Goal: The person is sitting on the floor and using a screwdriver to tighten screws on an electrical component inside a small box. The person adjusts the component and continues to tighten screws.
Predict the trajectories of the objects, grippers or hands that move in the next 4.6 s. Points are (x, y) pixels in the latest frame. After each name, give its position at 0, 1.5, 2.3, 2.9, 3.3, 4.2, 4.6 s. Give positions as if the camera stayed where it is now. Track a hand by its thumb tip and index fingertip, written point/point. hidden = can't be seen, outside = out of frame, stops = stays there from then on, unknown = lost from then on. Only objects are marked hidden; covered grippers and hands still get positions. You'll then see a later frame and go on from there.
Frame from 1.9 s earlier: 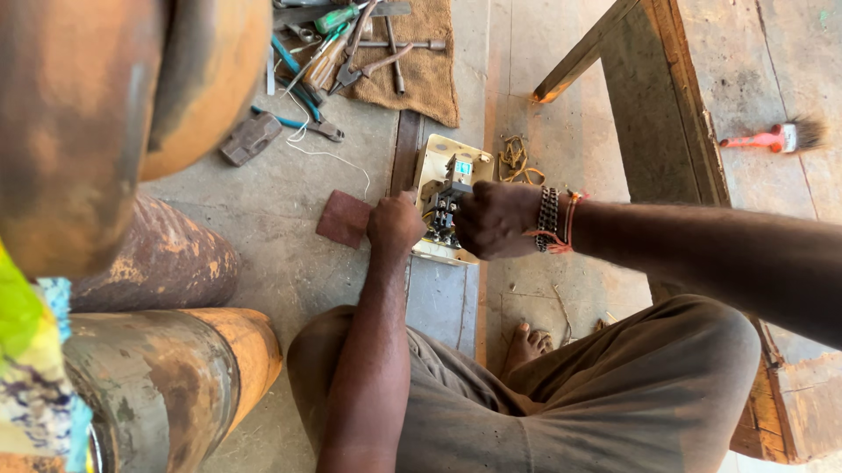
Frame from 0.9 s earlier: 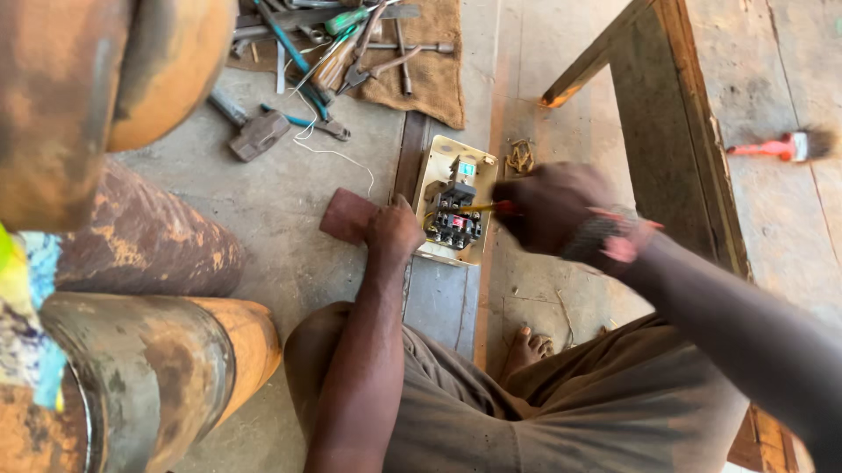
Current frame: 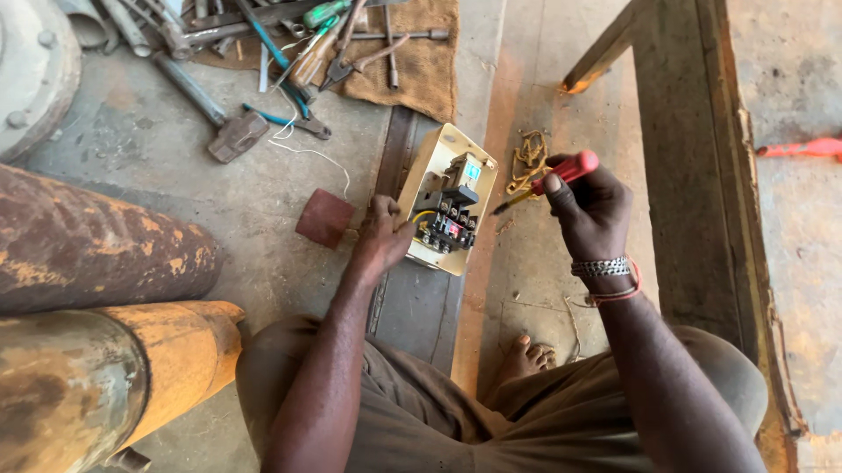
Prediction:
red-handled screwdriver: (546, 181) (500, 236) (521, 221) (486, 225) (475, 242) (442, 227) (459, 222)
left hand: (407, 223)/(393, 203) (442, 212)/(455, 187) (432, 268)/(445, 183) (435, 265)/(449, 181) (436, 262)/(448, 181) (435, 253)/(452, 177) (433, 254)/(450, 176)
right hand: (548, 180)/(552, 168) (486, 210)/(488, 201) (531, 224)/(609, 179) (492, 235)/(542, 198) (485, 261)/(504, 216) (446, 230)/(459, 187) (475, 209)/(505, 154)

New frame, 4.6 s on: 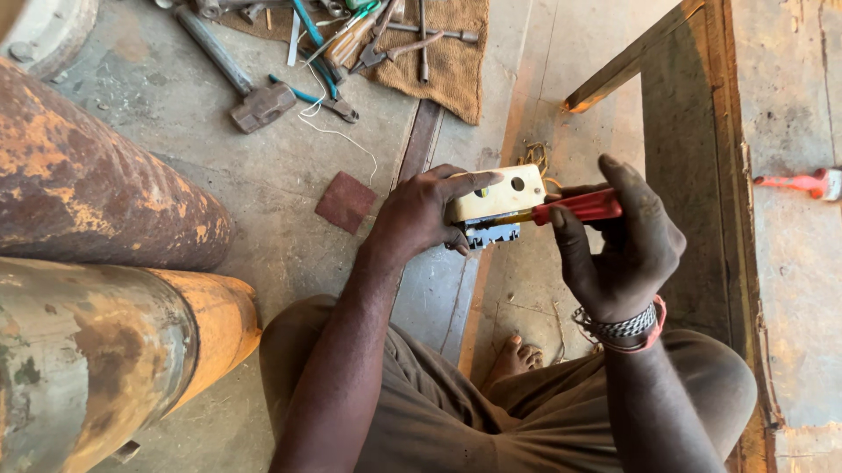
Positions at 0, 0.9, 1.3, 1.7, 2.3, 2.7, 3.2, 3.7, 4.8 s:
red-handled screwdriver: (546, 213) (558, 229) (537, 204) (521, 213) (537, 204) (538, 215) (528, 207) (518, 207) (544, 210)
right hand: (560, 203)/(609, 153) (586, 230)/(637, 192) (615, 168)/(576, 175) (595, 215)/(574, 198) (615, 206)/(593, 181) (623, 216)/(606, 204) (606, 198)/(596, 192) (620, 215)/(595, 212) (610, 204)/(610, 188)

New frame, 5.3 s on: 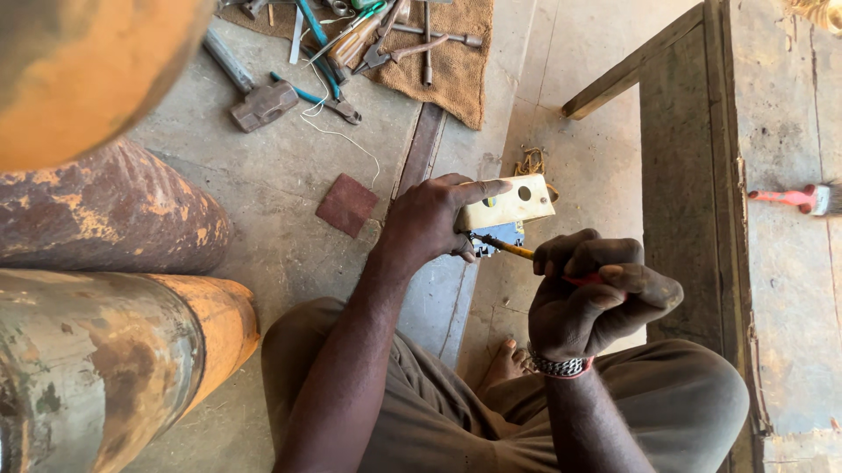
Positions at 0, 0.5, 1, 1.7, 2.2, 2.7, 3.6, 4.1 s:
red-handled screwdriver: (550, 263) (544, 246) (561, 221) (559, 225) (565, 228) (565, 234) (559, 235) (560, 241)
left hand: (473, 257)/(507, 181) (475, 255)/(507, 179) (475, 254)/(507, 181) (510, 240)/(541, 212) (520, 241)/(544, 222) (521, 243)/(544, 228) (520, 247)/(529, 232) (519, 247)/(531, 233)
right hand: (609, 302)/(618, 272) (549, 246)/(604, 230) (626, 225)/(630, 186) (580, 220)/(609, 189) (585, 217)/(635, 197) (585, 229)/(658, 207) (564, 245)/(620, 207) (568, 250)/(622, 218)

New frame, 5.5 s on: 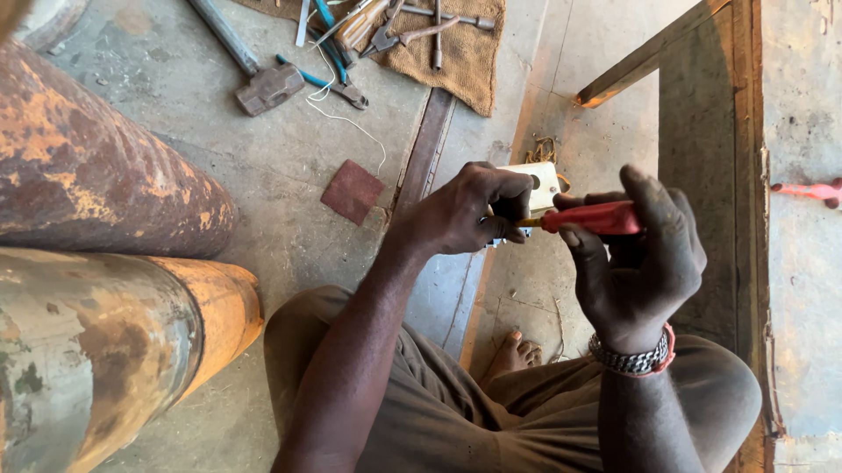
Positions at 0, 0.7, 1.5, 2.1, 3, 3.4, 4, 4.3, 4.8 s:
cream electrical box with contactor: (513, 200) (512, 199) (500, 202) (491, 195) (492, 192) (491, 194) (518, 196) (507, 189) (502, 192)
red-handled screwdriver: (562, 221) (561, 222) (570, 219) (553, 227) (552, 221) (553, 224) (671, 208) (673, 214) (650, 215)
left hand: (526, 238)/(512, 215) (527, 253)/(517, 221) (471, 239)/(459, 231) (452, 207)/(442, 216) (376, 181)/(369, 182) (367, 203)/(353, 188) (520, 244)/(556, 189) (507, 224)/(536, 200) (508, 214)/(504, 227)
right hand: (564, 225)/(632, 175) (535, 230)/(606, 158) (566, 201)/(574, 175) (534, 202)/(549, 184) (534, 202)/(549, 179) (537, 204)/(554, 175) (660, 213)/(678, 191) (653, 218)/(734, 191) (635, 218)/(688, 197)

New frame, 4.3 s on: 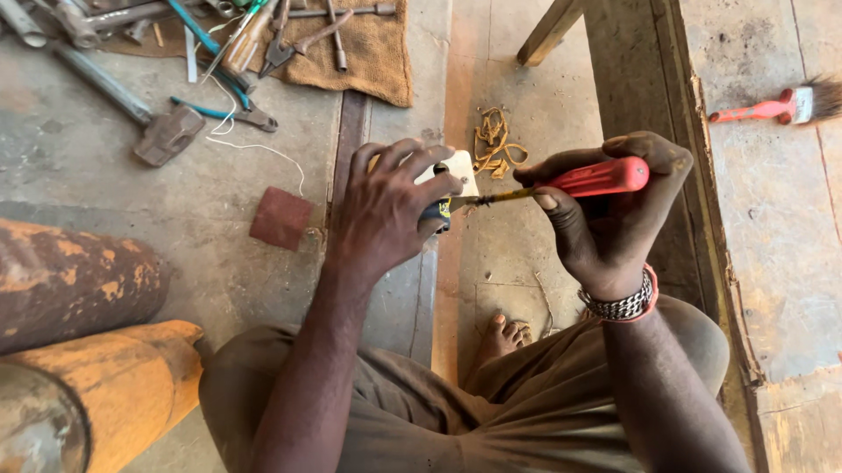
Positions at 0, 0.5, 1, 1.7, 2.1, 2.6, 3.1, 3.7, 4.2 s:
red-handled screwdriver: (553, 188) (550, 187) (561, 192) (560, 191) (568, 188) (562, 189) (555, 190) (487, 193) (505, 187)
left hand: (432, 220)/(451, 189) (432, 209)/(430, 222) (447, 208)/(439, 208) (442, 239)/(427, 220) (439, 238)/(427, 222) (443, 238)/(427, 221) (451, 241)/(434, 206) (454, 227)/(460, 167) (450, 211)/(454, 162)
right hand: (533, 197)/(608, 150) (534, 194)/(585, 158) (541, 195)/(591, 157) (540, 189)/(588, 153) (552, 185)/(605, 151) (547, 191)/(620, 160) (540, 189)/(612, 163) (479, 217)/(495, 174) (472, 200)/(511, 146)

